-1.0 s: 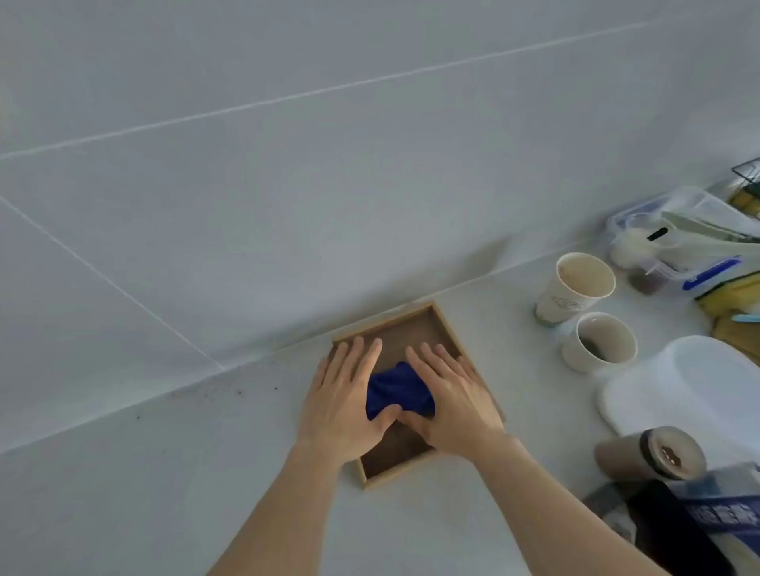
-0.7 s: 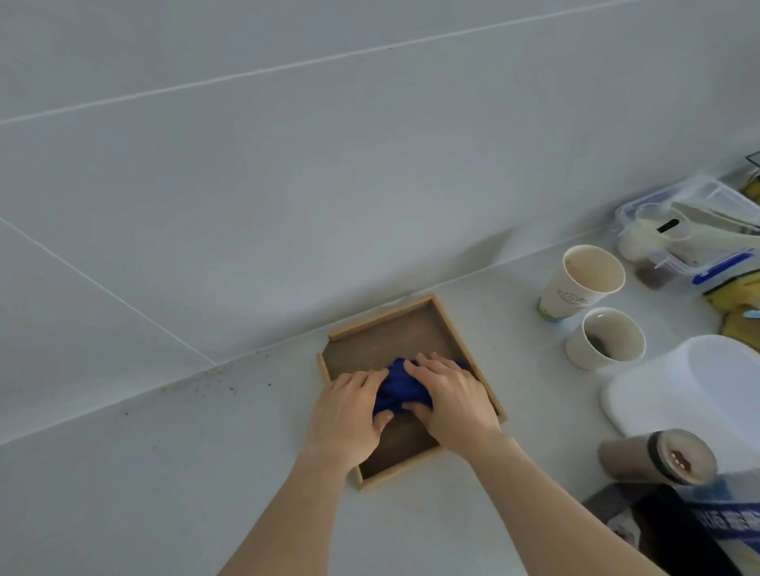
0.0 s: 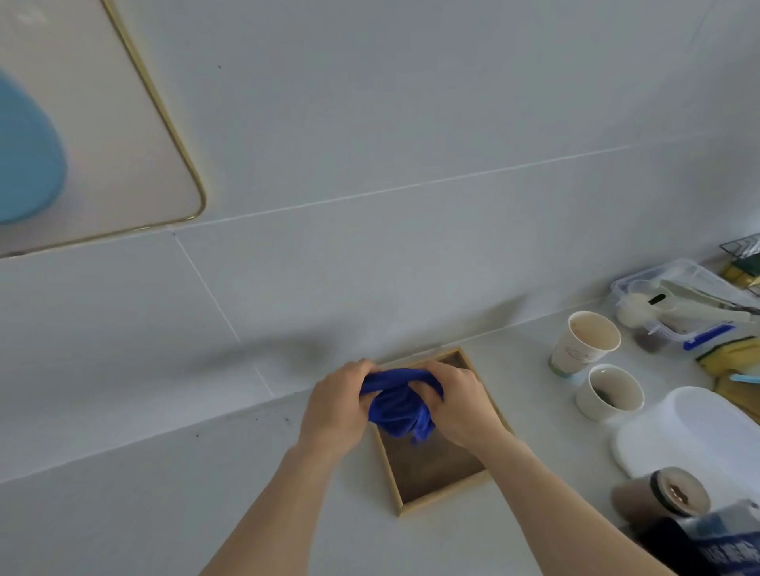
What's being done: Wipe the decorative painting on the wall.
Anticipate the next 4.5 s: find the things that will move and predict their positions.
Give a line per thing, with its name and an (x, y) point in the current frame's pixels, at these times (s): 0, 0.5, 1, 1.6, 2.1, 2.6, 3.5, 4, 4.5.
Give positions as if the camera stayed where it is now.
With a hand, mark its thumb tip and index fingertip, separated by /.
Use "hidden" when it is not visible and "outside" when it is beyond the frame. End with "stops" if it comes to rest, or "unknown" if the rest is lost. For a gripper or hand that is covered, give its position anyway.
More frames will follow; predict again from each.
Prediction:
blue rag: (400, 403) (262, 382) (40, 387) outside hidden outside (72, 184) outside (61, 157)
left hand: (369, 390)/(382, 380) (215, 354)/(243, 343) outside/(21, 317) outside unknown
right hand: (417, 380)/(409, 380) (300, 345)/(285, 346) (104, 318)/(82, 327) outside unknown

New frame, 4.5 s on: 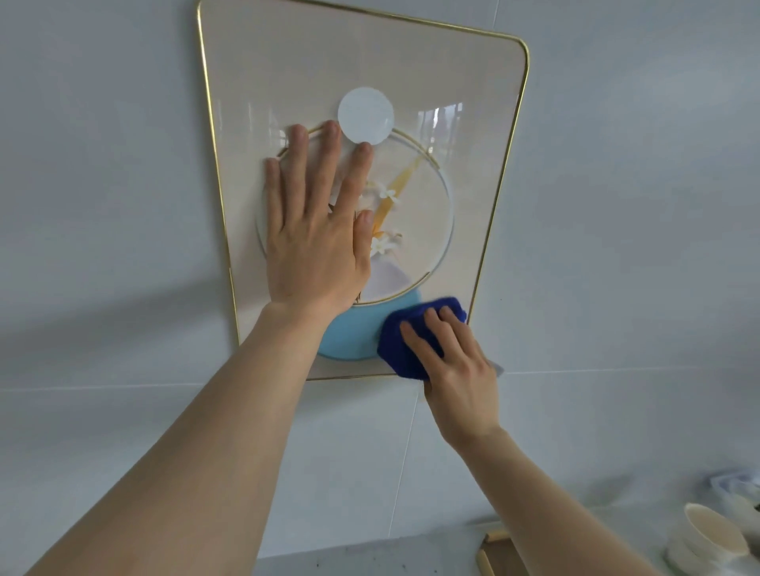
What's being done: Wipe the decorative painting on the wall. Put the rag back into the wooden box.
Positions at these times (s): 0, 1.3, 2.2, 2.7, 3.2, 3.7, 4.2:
blue rag: (422, 337) (445, 498) (478, 545) (602, 520) (607, 536) outside outside
left hand: (361, 203)/(355, 140) (422, 454)/(404, 391) (418, 508)/(426, 494) (548, 493)/(549, 477) (577, 522)/(572, 503) (556, 573)/(556, 548) outside/(543, 575)
right hand: (438, 371)/(415, 328) (441, 480)/(454, 451) (527, 531)/(531, 537) (639, 504)/(641, 504) (640, 524)/(623, 517) outside/(596, 561) outside

